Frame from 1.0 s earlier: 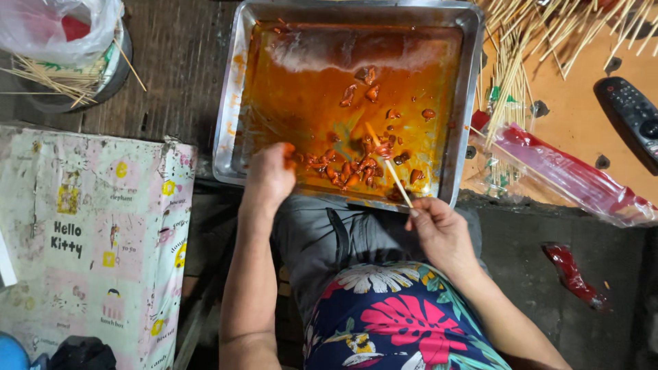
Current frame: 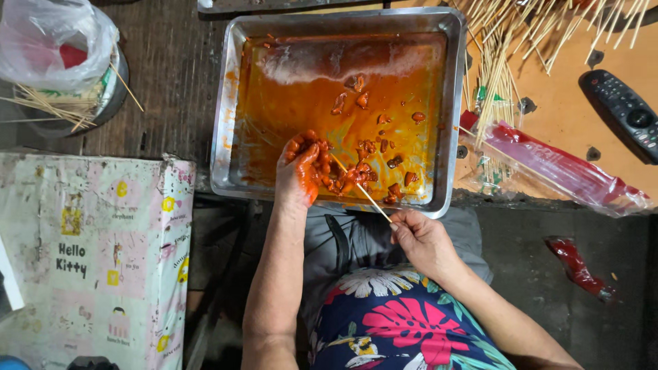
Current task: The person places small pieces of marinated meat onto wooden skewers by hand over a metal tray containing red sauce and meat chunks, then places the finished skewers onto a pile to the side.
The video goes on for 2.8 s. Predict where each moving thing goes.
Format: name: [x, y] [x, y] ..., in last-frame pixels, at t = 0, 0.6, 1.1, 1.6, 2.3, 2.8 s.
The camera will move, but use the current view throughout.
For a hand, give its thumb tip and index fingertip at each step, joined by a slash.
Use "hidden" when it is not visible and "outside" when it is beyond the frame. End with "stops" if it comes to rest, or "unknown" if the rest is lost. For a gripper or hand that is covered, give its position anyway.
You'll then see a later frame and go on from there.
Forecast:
wooden skewer with meat: [362, 189] [360, 188] [358, 189] [372, 186] [388, 177] [403, 170]
small marinated meat piece: [321, 151] [327, 150] [339, 163] [367, 179] [385, 170] [399, 163]
left hand: [315, 146]/[312, 135] [320, 144]/[320, 138] [331, 155]/[330, 148] [346, 170]/[352, 157] [314, 164]/[313, 152] [315, 186]/[315, 178]
right hand: [393, 228]/[389, 226] [392, 224]/[388, 223] [383, 223]/[380, 222] [395, 218]/[390, 221] [411, 212]/[404, 218] [424, 206]/[416, 209]

